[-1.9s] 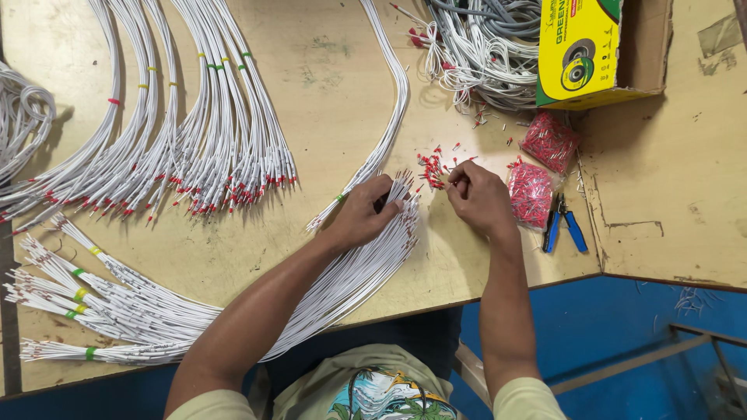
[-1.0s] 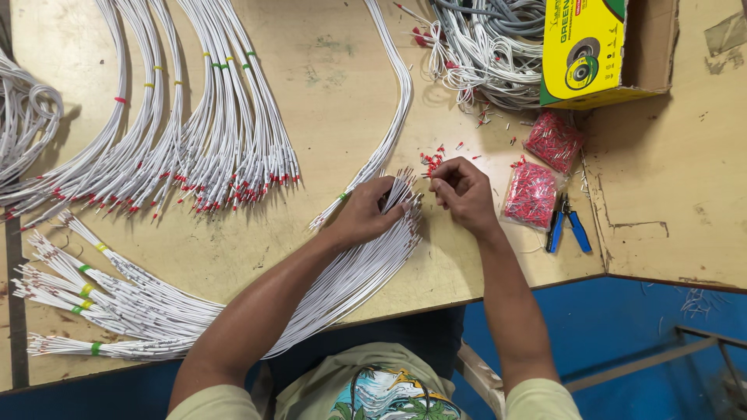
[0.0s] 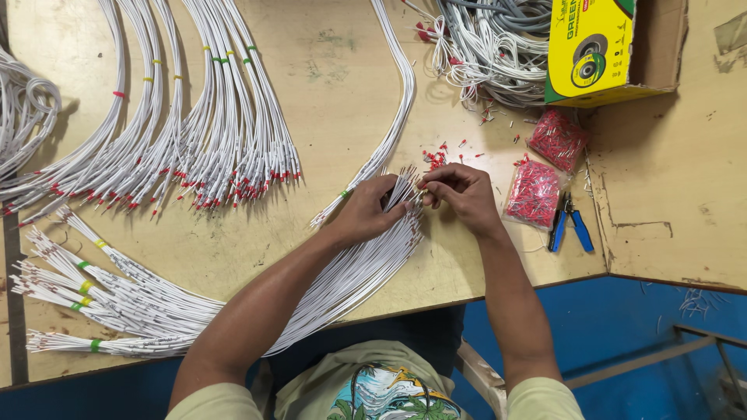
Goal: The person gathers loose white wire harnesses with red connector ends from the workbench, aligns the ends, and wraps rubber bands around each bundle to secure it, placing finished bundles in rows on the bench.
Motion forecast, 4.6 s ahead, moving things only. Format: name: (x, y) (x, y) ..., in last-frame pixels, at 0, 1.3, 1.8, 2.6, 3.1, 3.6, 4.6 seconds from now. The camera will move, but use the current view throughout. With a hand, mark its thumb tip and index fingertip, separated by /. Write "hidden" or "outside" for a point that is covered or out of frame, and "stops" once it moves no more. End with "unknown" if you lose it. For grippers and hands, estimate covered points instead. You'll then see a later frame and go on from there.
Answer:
right hand: (431, 183)/(426, 179) (435, 187)/(443, 183) (435, 177)/(439, 174) (429, 177)/(427, 170) (427, 182)/(423, 175) (432, 179)/(437, 175) (435, 177)/(435, 172)

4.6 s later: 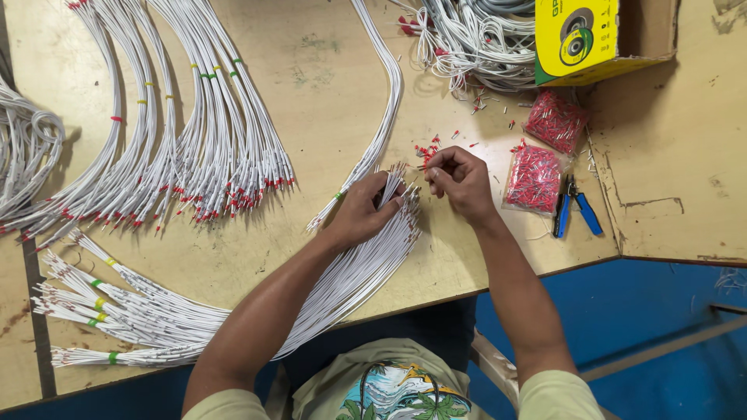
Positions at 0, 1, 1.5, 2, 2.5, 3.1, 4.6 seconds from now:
left hand: (401, 201)/(397, 193) (399, 202)/(394, 194) (398, 200)/(394, 192) (400, 201)/(397, 191) (401, 202)/(397, 192) (402, 201)/(395, 193) (387, 193)/(384, 185)
right hand: (431, 171)/(431, 165) (408, 170)/(414, 168) (413, 171)/(419, 166) (426, 171)/(420, 166) (425, 171)/(421, 167) (417, 181)/(419, 174) (416, 171)/(420, 169)

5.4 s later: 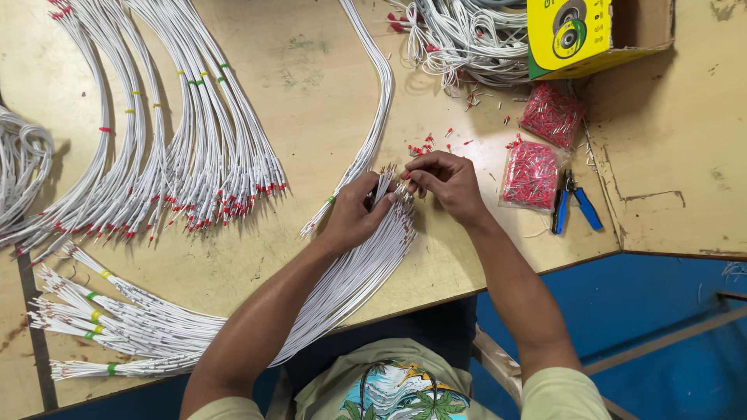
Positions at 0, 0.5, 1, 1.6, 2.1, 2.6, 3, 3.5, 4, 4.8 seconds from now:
large white wire bundle: (333, 296) (333, 297) (334, 297) (333, 297) (333, 297) (332, 296) (346, 278) (346, 277) (335, 294) (334, 295)
left hand: (393, 198)/(389, 191) (391, 195)/(387, 191) (389, 192)/(381, 184) (390, 197)/(384, 186) (394, 199)/(387, 187) (393, 200)/(385, 190) (378, 197)/(371, 197) (376, 197)/(372, 195) (390, 198)/(385, 191) (393, 199)/(389, 188)
right hand: (415, 175)/(410, 167) (423, 166)/(423, 165) (422, 183)/(430, 180) (419, 170)/(418, 162) (420, 167)/(416, 162) (419, 170)/(417, 166) (422, 181)/(429, 174) (423, 179)/(427, 175) (415, 172)/(416, 165) (413, 175)/(406, 168)

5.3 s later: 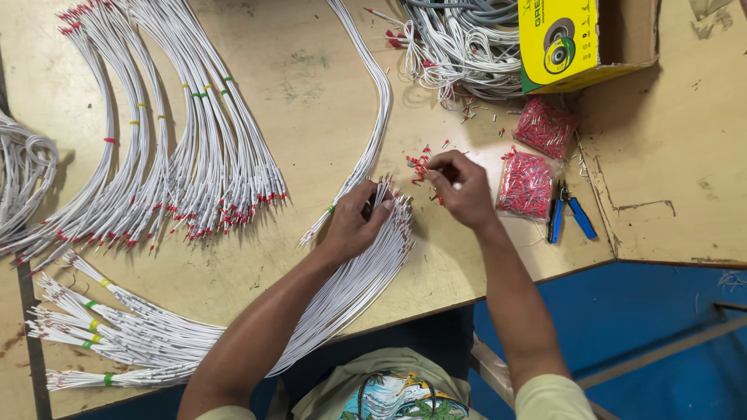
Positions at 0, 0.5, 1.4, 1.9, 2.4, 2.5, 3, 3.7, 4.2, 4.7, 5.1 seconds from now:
large white wire bundle: (330, 304) (342, 294) (344, 289) (334, 304) stops
right hand: (427, 175)/(427, 171) (433, 198)/(436, 192) (408, 177)/(408, 169) (415, 174)/(416, 168) (417, 176)/(416, 171) (416, 177)/(416, 172) (410, 184)/(409, 179) (412, 184)/(419, 181) (413, 179)/(419, 178) (417, 177)/(411, 170) (421, 178)/(427, 177)

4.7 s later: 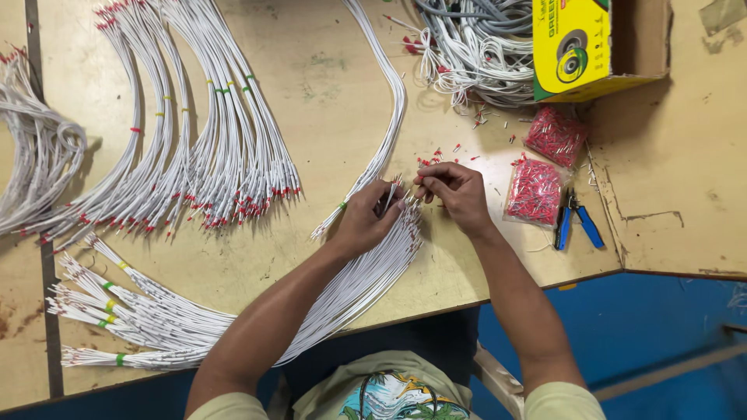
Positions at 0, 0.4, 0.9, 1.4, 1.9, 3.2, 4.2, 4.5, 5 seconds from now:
left hand: (402, 204)/(399, 193) (404, 206)/(400, 196) (406, 206)/(400, 196) (398, 200)/(399, 196) (382, 197)/(382, 186) (394, 205)/(390, 199) (402, 206)/(398, 199) (404, 207)/(400, 199) (398, 200)/(395, 190)
right hand: (427, 179)/(421, 172) (431, 180)/(437, 180) (425, 181)/(426, 176) (434, 170)/(436, 166) (421, 183)/(427, 180) (418, 177)/(418, 172) (417, 186)/(415, 183) (418, 189)/(417, 181) (438, 188)/(444, 183)

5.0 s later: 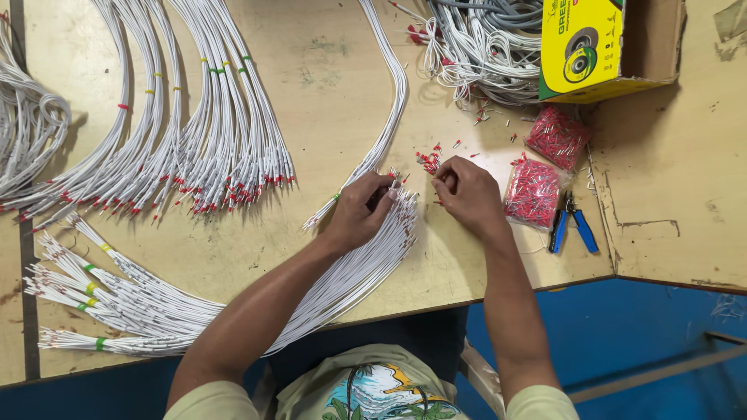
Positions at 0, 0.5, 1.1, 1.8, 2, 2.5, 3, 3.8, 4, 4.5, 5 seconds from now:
left hand: (394, 194)/(392, 184) (395, 194)/(391, 186) (402, 205)/(396, 195) (404, 204)/(397, 197) (403, 205)/(397, 196) (400, 201)/(396, 195) (401, 201)/(398, 195) (408, 204)/(403, 198) (407, 204)/(404, 199) (407, 204)/(403, 198) (398, 194)/(394, 185)
right hand: (436, 184)/(442, 179) (432, 174)/(438, 174) (424, 177)/(418, 172) (422, 180)/(419, 174) (415, 186)/(415, 179) (445, 189)/(453, 187) (443, 191)/(449, 189) (425, 179)/(422, 173) (424, 181)/(421, 174) (417, 188)/(418, 181) (417, 175)/(417, 168)

